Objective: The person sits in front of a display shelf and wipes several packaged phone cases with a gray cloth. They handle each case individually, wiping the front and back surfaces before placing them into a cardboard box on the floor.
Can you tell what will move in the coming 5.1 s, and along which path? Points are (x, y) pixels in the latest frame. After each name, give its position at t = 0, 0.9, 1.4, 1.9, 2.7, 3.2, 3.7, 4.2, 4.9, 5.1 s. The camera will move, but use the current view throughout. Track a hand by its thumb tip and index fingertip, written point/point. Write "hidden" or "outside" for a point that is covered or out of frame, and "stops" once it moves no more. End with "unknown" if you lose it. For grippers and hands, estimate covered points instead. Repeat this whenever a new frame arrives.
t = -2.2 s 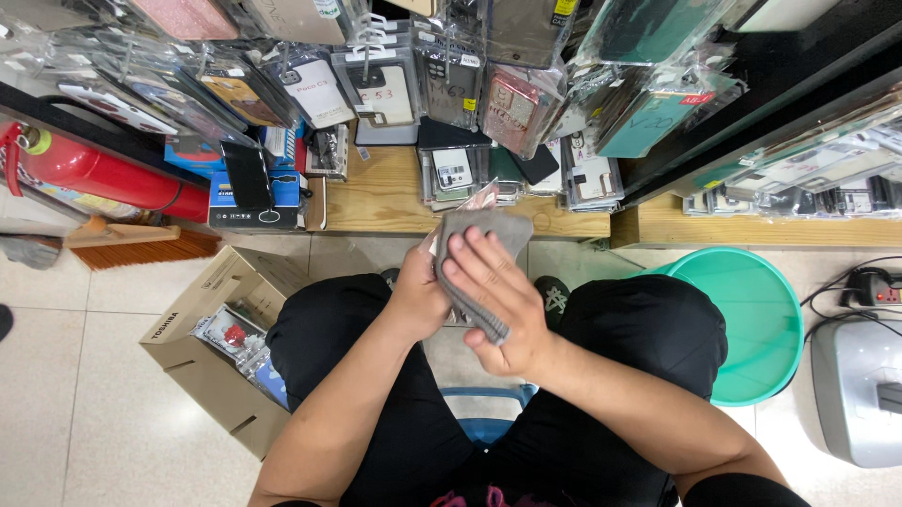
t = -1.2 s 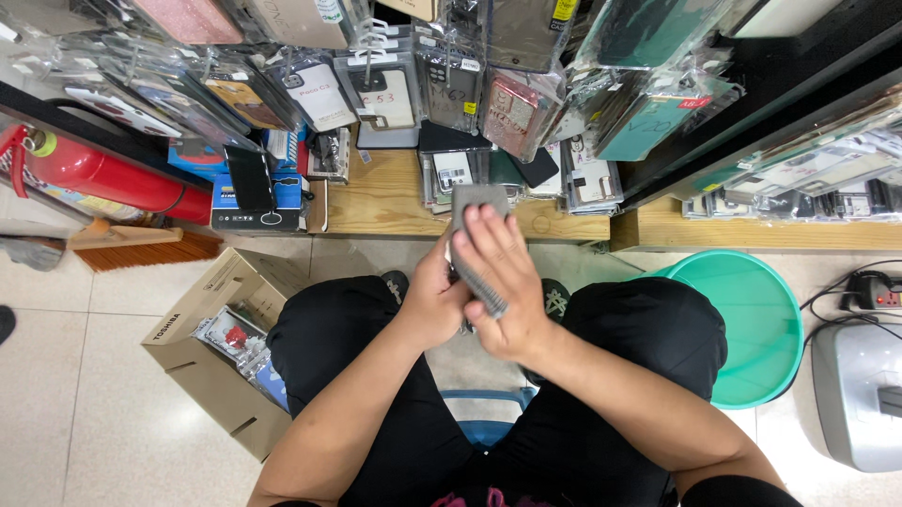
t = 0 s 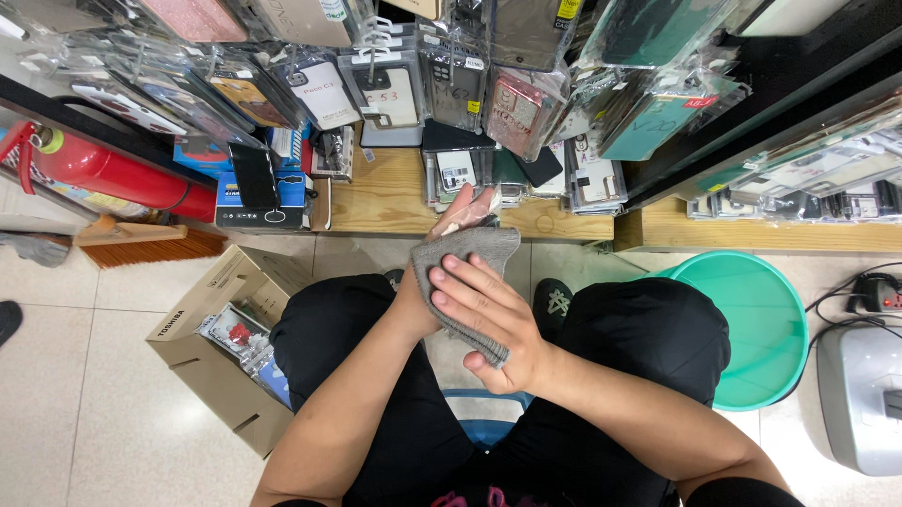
gray cloth: (462, 277) (491, 246) (524, 213) (516, 210) (488, 229) (491, 230) (541, 222) (497, 230) (531, 214) (513, 212)
black phone case in clear plastic bag: (462, 232) (467, 309) (470, 269) (485, 287) (482, 306) (480, 313) (466, 277) (468, 290) (466, 277) (483, 295)
left hand: (490, 253)/(478, 194) (482, 268)/(474, 212) (473, 254)/(460, 195) (489, 284)/(494, 215) (483, 281)/(491, 237) (486, 282)/(489, 241) (464, 246)/(460, 188) (473, 256)/(469, 189) (463, 261)/(460, 188) (480, 281)/(484, 213)
right hand: (469, 367)/(432, 297) (474, 315)/(458, 253) (552, 224)/(531, 213) (518, 213)/(503, 182) (504, 282)/(466, 235) (515, 285)/(471, 246) (574, 202)/(522, 185) (498, 242)/(491, 198) (539, 230)/(523, 187) (507, 229)/(489, 196)

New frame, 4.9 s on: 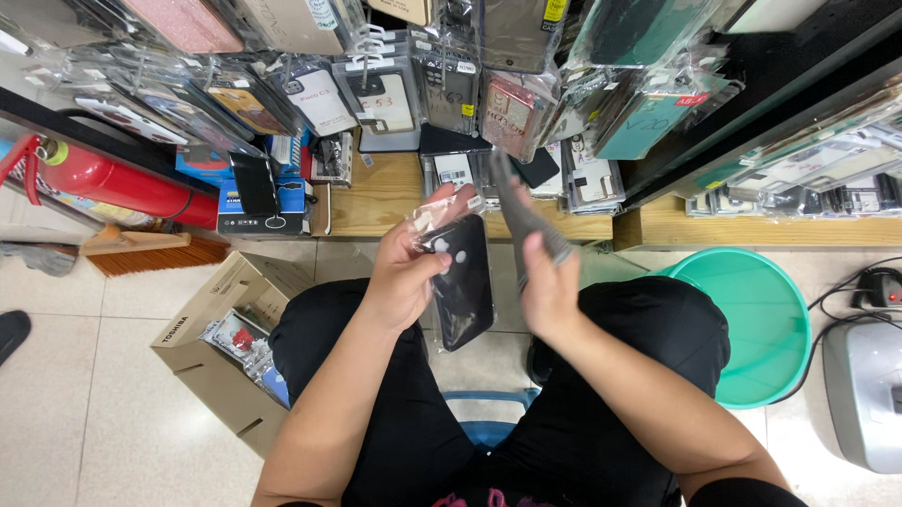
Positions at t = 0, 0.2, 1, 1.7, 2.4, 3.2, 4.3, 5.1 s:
gray cloth: (521, 214) (505, 212) (507, 240) (442, 266) (521, 176) (471, 247) (437, 277) (518, 193)
black phone case in clear plastic bag: (459, 277) (478, 295) (459, 243) (411, 182) (520, 277) (449, 196) (428, 189) (507, 266)
left hand: (456, 261)/(452, 189) (474, 282)/(476, 214) (442, 219)/(465, 211) (384, 183)/(439, 172) (532, 283)/(531, 232) (432, 220)/(437, 182) (407, 202)/(427, 181) (515, 286)/(507, 220)
right hand: (529, 229)/(514, 187) (499, 229)/(482, 197) (544, 201)/(506, 197) (415, 328)/(401, 263) (543, 176)/(527, 128) (448, 278)/(453, 216) (415, 340)/(402, 279) (515, 205)/(509, 148)

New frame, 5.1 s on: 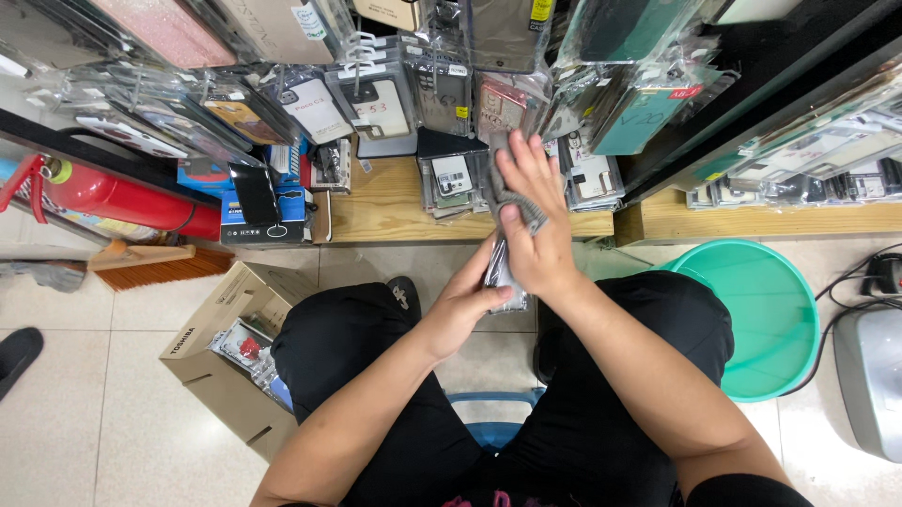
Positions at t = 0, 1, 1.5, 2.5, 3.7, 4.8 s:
gray cloth: (512, 194) (455, 259) (535, 170) (499, 228) (483, 236) (481, 247)
black phone case in clear plastic bag: (505, 268) (443, 192) (525, 259) (501, 276) (475, 308) (477, 330)
left hand: (514, 287)/(504, 221) (431, 222)/(466, 209) (536, 291)/(512, 224) (485, 262)/(475, 208) (468, 292)/(499, 264) (488, 289)/(507, 247)
right hand: (509, 207)/(501, 150) (457, 303)/(435, 241) (568, 164)/(534, 129) (527, 248)/(490, 186) (500, 299)/(457, 267) (479, 311)/(439, 273)

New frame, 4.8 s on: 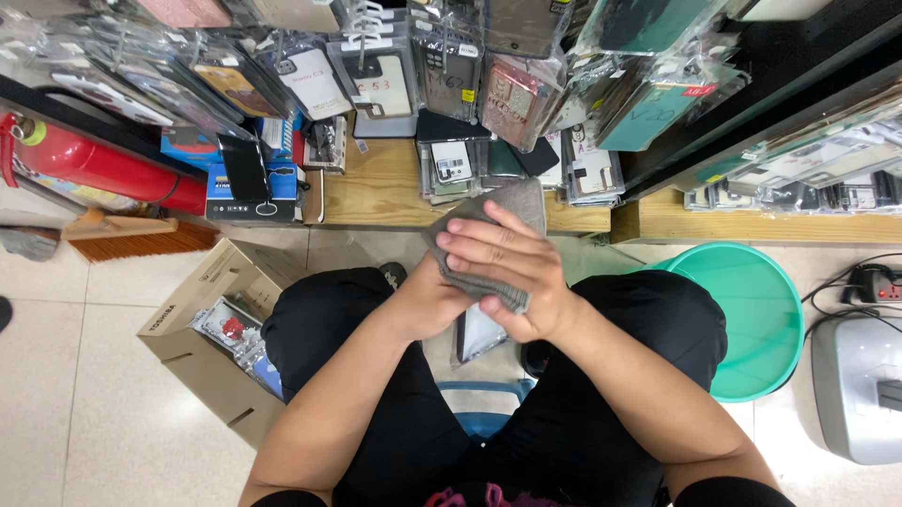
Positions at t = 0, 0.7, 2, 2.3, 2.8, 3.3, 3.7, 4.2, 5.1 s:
gray cloth: (490, 239) (528, 229) (513, 197) (519, 201) (503, 211) (500, 219) (471, 222) (532, 174) (500, 188)
black phone case in clear plastic bag: (479, 324) (467, 291) (482, 288) (470, 282) (472, 287) (383, 190) (436, 231) (485, 232) (484, 227)
left hand: (491, 282)/(515, 240) (464, 272)/(473, 204) (473, 290)/(490, 202) (447, 268)/(455, 211) (457, 255)/(463, 212) (343, 155)/(355, 154) (425, 190)/(435, 182) (461, 214)/(483, 207) (489, 212)/(510, 187)
right hand: (486, 306)/(444, 263) (550, 226)/(502, 199) (523, 202)/(506, 203) (549, 178)/(527, 182) (501, 222)/(495, 180) (467, 283)/(448, 227) (463, 253)/(454, 198) (538, 171)/(523, 161) (489, 235)/(482, 158)

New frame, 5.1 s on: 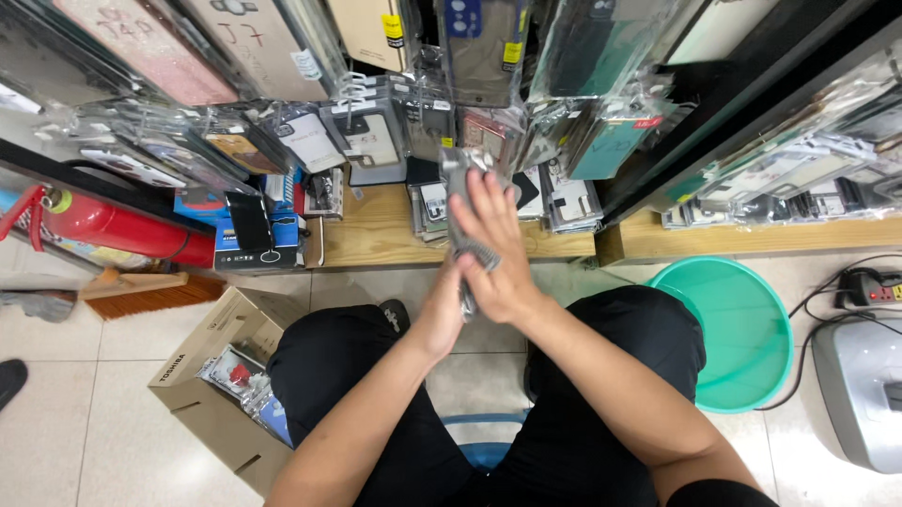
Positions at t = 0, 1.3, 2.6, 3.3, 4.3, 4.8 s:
gray cloth: (471, 218) (486, 217) (476, 227) (473, 226) (493, 222) (441, 264)
black phone case in clear plastic bag: (462, 253) (483, 274) (467, 269) (473, 294) (428, 238) (394, 230)
left hand: (464, 240)/(484, 218) (474, 261)/(486, 228) (473, 260)/(487, 220) (492, 308)/(472, 220) (420, 240)/(398, 202) (403, 220)/(392, 199)
right hand: (465, 260)/(453, 194) (504, 230)/(483, 175) (483, 260)/(467, 195) (473, 241)/(460, 195) (504, 206)/(492, 205) (428, 292)/(425, 241)

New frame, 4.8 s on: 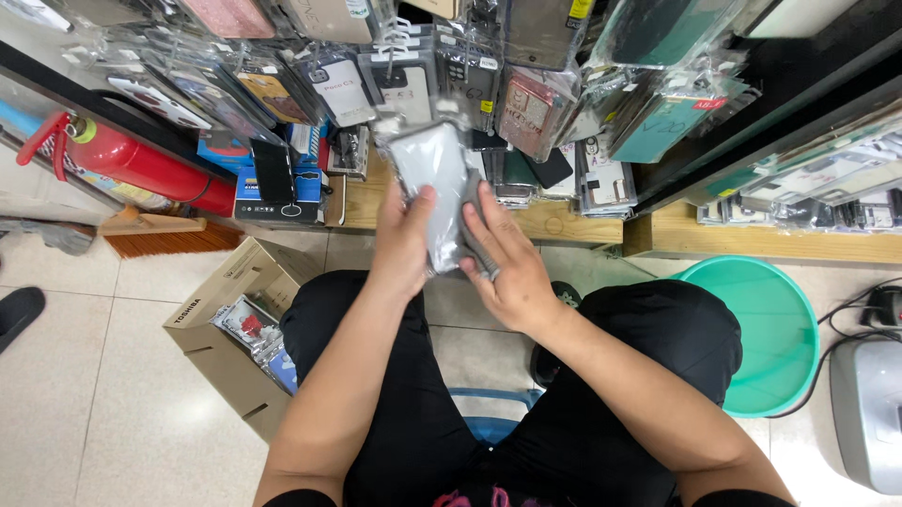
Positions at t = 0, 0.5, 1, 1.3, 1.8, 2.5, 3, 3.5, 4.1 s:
gray cloth: (476, 232) (529, 197) (506, 224) (475, 238) (543, 192) (611, 252) (569, 235) (575, 241) (589, 206)
black phone case in clear plastic bag: (434, 190) (491, 235) (431, 179) (476, 175) (532, 274) (162, 340) (233, 319) (247, 321) (247, 321)
left hand: (441, 182)/(430, 160) (493, 225)/(491, 196) (406, 172)/(441, 159) (438, 174)/(491, 174) (537, 281)/(534, 236) (191, 338)/(168, 354) (264, 321)/(235, 325) (293, 184)/(257, 156) (313, 230)/(260, 200)
right hand: (460, 261)/(462, 207) (521, 200)/(519, 157) (495, 311)/(462, 240) (451, 290)/(441, 231) (584, 182)/(565, 150) (633, 212)/(618, 199) (592, 186)/(572, 188) (615, 205)/(588, 206) (645, 169)/(602, 166)

